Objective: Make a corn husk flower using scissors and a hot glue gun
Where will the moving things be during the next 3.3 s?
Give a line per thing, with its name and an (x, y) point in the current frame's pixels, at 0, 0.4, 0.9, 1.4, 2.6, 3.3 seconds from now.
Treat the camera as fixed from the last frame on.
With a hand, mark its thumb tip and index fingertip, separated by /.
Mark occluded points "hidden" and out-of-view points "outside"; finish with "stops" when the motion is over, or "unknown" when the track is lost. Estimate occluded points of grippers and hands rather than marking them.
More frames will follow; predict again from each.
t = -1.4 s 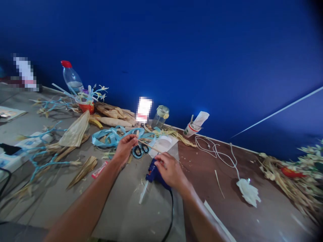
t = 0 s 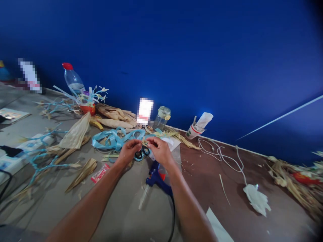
right hand: (149, 144)/(145, 142) (148, 145)/(146, 149) (148, 143)/(148, 149) (150, 143)/(148, 147) (147, 143)/(144, 144) (148, 144)/(144, 144)

